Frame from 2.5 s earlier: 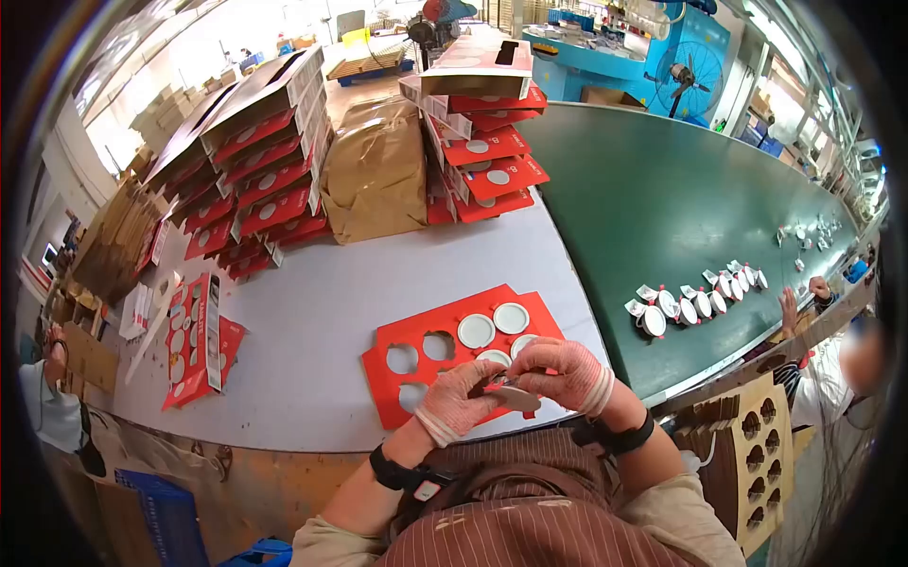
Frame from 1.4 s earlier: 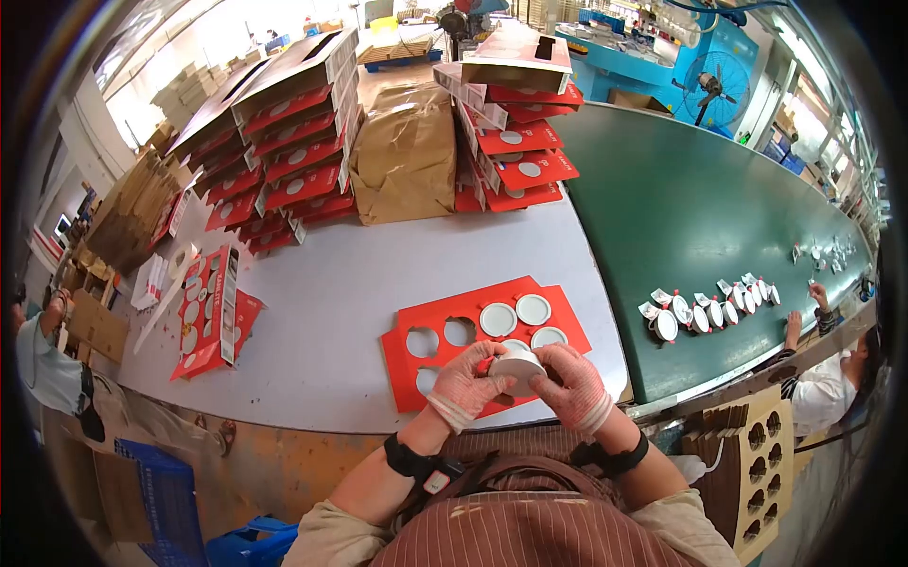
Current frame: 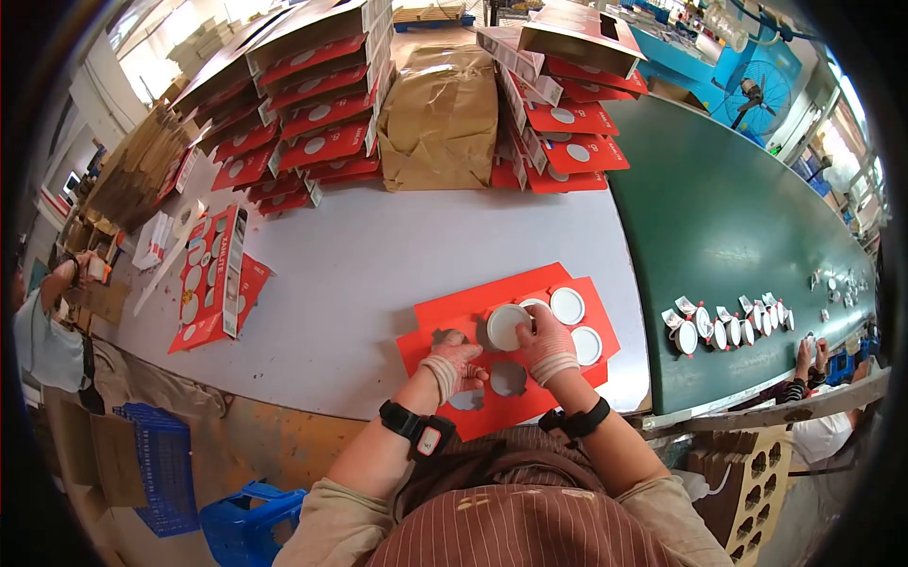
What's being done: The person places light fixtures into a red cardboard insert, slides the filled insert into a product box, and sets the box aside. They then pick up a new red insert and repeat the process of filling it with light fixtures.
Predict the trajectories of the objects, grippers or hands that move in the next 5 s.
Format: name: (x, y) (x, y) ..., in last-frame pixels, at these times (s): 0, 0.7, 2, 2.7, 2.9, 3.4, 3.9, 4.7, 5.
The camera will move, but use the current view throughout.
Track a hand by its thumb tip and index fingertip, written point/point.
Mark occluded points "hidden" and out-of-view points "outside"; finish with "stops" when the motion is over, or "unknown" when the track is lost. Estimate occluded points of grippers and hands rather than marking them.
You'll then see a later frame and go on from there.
red cardboard insert with eight holes: (504, 350) (503, 355) (510, 329) (521, 332) (521, 332) (521, 332) (514, 328) (514, 335) (519, 341)
round white light fixture: (687, 337) (687, 337) (670, 335) (595, 376) (589, 405) (565, 403) (548, 372) (519, 357) (519, 368)
left hand: (480, 349)/(467, 344) (482, 351)/(472, 348) (465, 325)/(442, 310) (584, 389)/(592, 352) (576, 406)/(593, 367) (557, 414)/(572, 385) (484, 359)/(472, 347) (491, 376)/(486, 374) (498, 383)/(494, 381)
right hand: (520, 324)/(525, 314) (513, 333)/(516, 328) (669, 338)/(680, 347) (609, 394)/(622, 385) (617, 389)/(616, 376) (603, 388)/(594, 373) (559, 374)/(559, 364) (530, 353)/(542, 344) (531, 355)/(546, 356)

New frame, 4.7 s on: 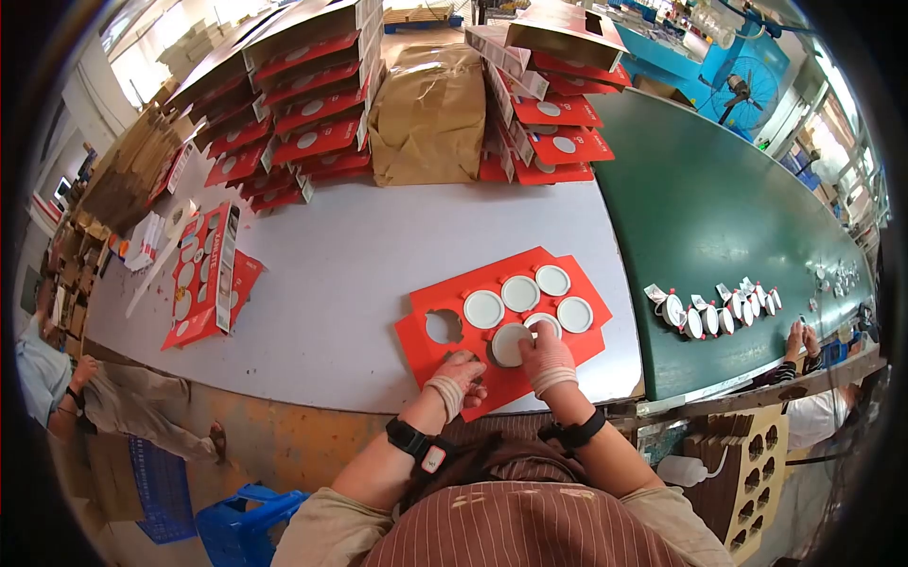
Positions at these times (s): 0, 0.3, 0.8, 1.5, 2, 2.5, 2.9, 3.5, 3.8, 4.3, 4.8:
round white light fixture: (511, 344) (511, 353) (509, 352) (546, 331) stops
round white light fixture: (674, 310) (674, 310) (674, 310) (674, 310) (662, 302) (617, 309) (533, 333) (532, 359) (532, 371) stops
left hand: (484, 364)/(479, 363) (491, 371)/(487, 370) (501, 380)/(492, 367) (491, 367)/(485, 355) (481, 361)/(462, 340) (512, 346)/(510, 315) (527, 348)/(523, 304) (521, 365)/(525, 318) (526, 376)/(520, 312) (530, 385)/(528, 340) (517, 384)/(530, 343)
right hand: (522, 339)/(534, 332) (522, 342)/(537, 343) (525, 350)/(531, 342) (556, 343)/(559, 345) (660, 302)/(669, 315) (614, 312)/(627, 285) (588, 348)/(600, 326) (546, 374)/(560, 361) (555, 381)/(552, 348) (559, 356)/(551, 354) (541, 378)/(545, 369)

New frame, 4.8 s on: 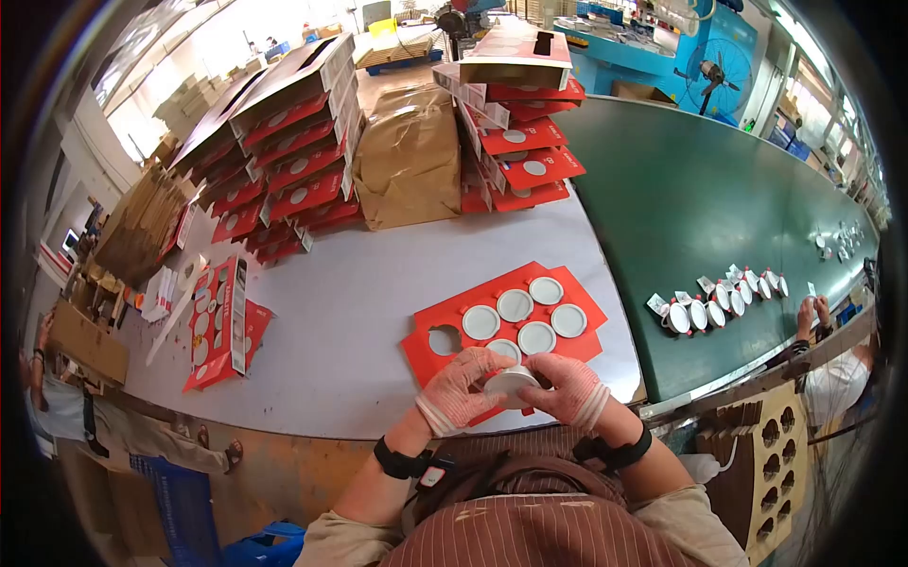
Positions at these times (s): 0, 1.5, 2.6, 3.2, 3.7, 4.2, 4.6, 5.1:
red cardboard insert with eight holes: (505, 332) (516, 343) (528, 341) (502, 328) stops
round white light fixture: (512, 387) (469, 356) (477, 364) (457, 344) stops
round white light fixture: (678, 318) (678, 318) (678, 318) (664, 321) (616, 322) (549, 375) (539, 379) (543, 380)
left hand: (502, 398)/(509, 359) (445, 370)/(452, 349) (447, 381)/(457, 364) (411, 344)/(404, 329) (511, 366)/(511, 342) (540, 385)/(545, 353) (521, 385)/(517, 359) (470, 395)/(449, 362)
right hand: (522, 391)/(527, 382) (485, 353)/(493, 342) (490, 368)/(500, 363) (661, 323)/(674, 337) (619, 328)/(636, 320) (576, 375)/(571, 359) (563, 389)/(562, 367) (554, 377)/(552, 361)

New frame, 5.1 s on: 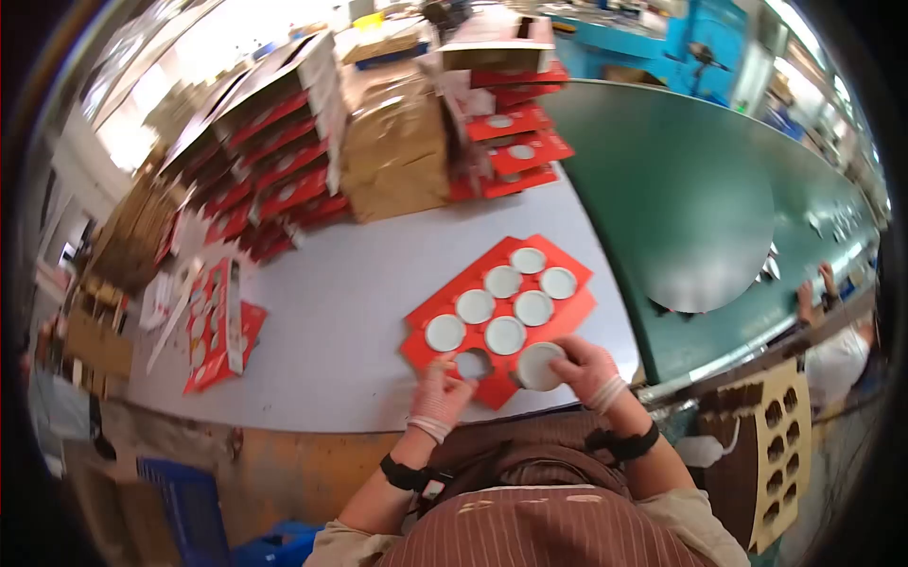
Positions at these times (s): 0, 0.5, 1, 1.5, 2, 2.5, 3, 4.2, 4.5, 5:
red cardboard insert with eight holes: (502, 309) (509, 312) (518, 311) (519, 310) (520, 312) (523, 309) (508, 332) (506, 358) (506, 363) (507, 370)
round white light fixture: (475, 306) (475, 306) (475, 306) (485, 305) (490, 310) (496, 314) (490, 345) (483, 381) stops
round white light fixture: (505, 335) (505, 335) (505, 335) (515, 323) (526, 325) (537, 328) (538, 343) (528, 371) stops
round white light fixture: (445, 333) (445, 333) (445, 333) (462, 337) (471, 345) (481, 351) (488, 389) (487, 424) stops
round white light fixture: (539, 366) (496, 353) (495, 358) (500, 364) (510, 365) (519, 368) (534, 388) (534, 415) stops
round white light fixture: (533, 308) (533, 308) (533, 308) (539, 299) (545, 294) (550, 296) (535, 306) (523, 330) stops
left hand: (466, 383)/(444, 351) (452, 370)/(454, 360) (472, 381)/(475, 365) (480, 384)/(485, 370) (469, 402)/(481, 390) (506, 274)/(474, 276) (493, 300)/(482, 301) (466, 305)/(436, 280) (465, 294)/(431, 269) (472, 297)/(446, 281)
right hand: (550, 361)/(548, 346) (507, 349)/(514, 336) (509, 347)/(520, 344) (510, 352)/(515, 346) (562, 340)/(573, 325) (564, 299)/(581, 303) (534, 296)/(544, 291) (511, 287)/(529, 278) (509, 285)/(535, 259) (505, 291)/(522, 271)

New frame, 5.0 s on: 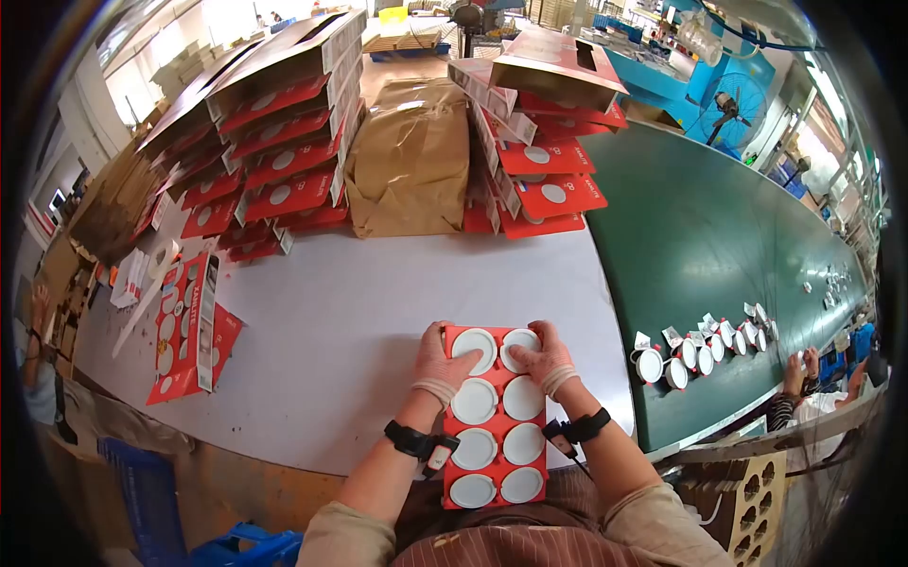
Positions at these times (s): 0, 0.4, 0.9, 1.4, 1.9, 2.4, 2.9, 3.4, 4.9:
red cardboard insert with eight holes: (497, 422) (478, 422) (460, 414) (461, 420) (461, 450) (463, 466) (466, 474) (464, 481) (473, 494)
round white light fixture: (474, 449) (457, 449) (442, 441) (447, 448) (445, 478) (450, 493) (452, 501) (449, 507) (461, 517)
round white light fixture: (522, 442) (508, 441) (490, 429) (491, 436) (495, 464) (497, 479) (498, 486) (495, 493) (499, 508)
round white light fixture: (472, 490) (463, 491) (453, 481) (460, 490) (462, 517) (467, 530) (467, 539) (464, 544) (467, 552)
round white light fixture: (521, 485) (513, 484) (498, 472) (502, 477) (507, 506) (511, 517) (512, 525) (506, 533) (497, 548)
round white light fixture: (522, 398) (500, 395) (477, 388) (478, 392) (478, 419) (482, 439) (483, 448) (481, 453) (505, 458)
red Xanlite product box: (559, 68) (559, 68) (561, 65) (590, 39) (463, 148) (411, 280) (411, 284) (418, 296) (418, 296)
left hand: (475, 351)/(447, 327) (449, 357)/(425, 339) (422, 358)/(397, 343) (422, 360)/(399, 345) (409, 391)/(390, 369) (414, 412)/(387, 390) (419, 418)/(398, 397) (420, 422)/(392, 395) (442, 420)/(412, 394)
right hand: (512, 349)/(530, 326) (548, 307)/(557, 286) (611, 113)/(621, 67) (655, 55)/(649, 39) (620, 186)/(616, 138) (461, 319)/(452, 309) (461, 348)/(460, 313) (483, 453)/(473, 431) (506, 453)/(499, 446)

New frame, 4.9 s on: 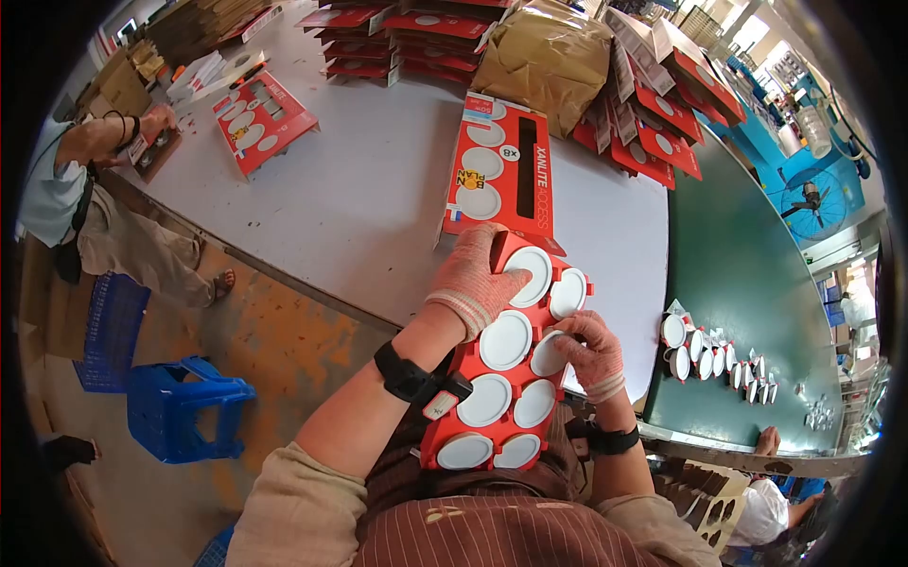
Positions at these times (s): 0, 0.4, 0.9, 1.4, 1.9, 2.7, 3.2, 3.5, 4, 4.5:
red cardboard insert with eight holes: (516, 371) (522, 375) (548, 376) (566, 383) (582, 373) (591, 360) (617, 364) stops
round white light fixture: (484, 400) (488, 400) (516, 394) (536, 397) (556, 381) (572, 360) (621, 360) stops
round white light fixture: (533, 403) (538, 405) (561, 406) (576, 413) (588, 408) (590, 395) (609, 394) (622, 394) stops
round white light fixture: (465, 451) (467, 451) (487, 443) (505, 443) (518, 421) (532, 395) hidden hidden hidden hidden
round white light fixture: (516, 451) (519, 452) (541, 447) (557, 451) (567, 443) (569, 429) (598, 431) hidden hidden hidden
round white light fixture: (550, 353) (559, 358) (582, 364) (598, 374) (647, 390) (650, 397) (631, 404) (616, 440) (621, 442) (626, 429)
left hand: (519, 271)/(497, 232) (530, 275)/(506, 234) (563, 281)/(545, 238) (590, 291)/(574, 250) (618, 288)/(613, 257) (603, 300)/(630, 275) (618, 409)/(636, 383) (598, 435)/(619, 401) (616, 449)/(637, 426) (614, 436)/(627, 414)
right hand: (557, 345)/(556, 333) (567, 351)/(574, 345) (591, 354)/(596, 346) (609, 365)/(612, 356) (658, 394)/(669, 388) (660, 400)/(669, 394) (643, 417)/(655, 405) (644, 435)/(644, 428) (632, 418)/(627, 419) (630, 443)/(646, 427)

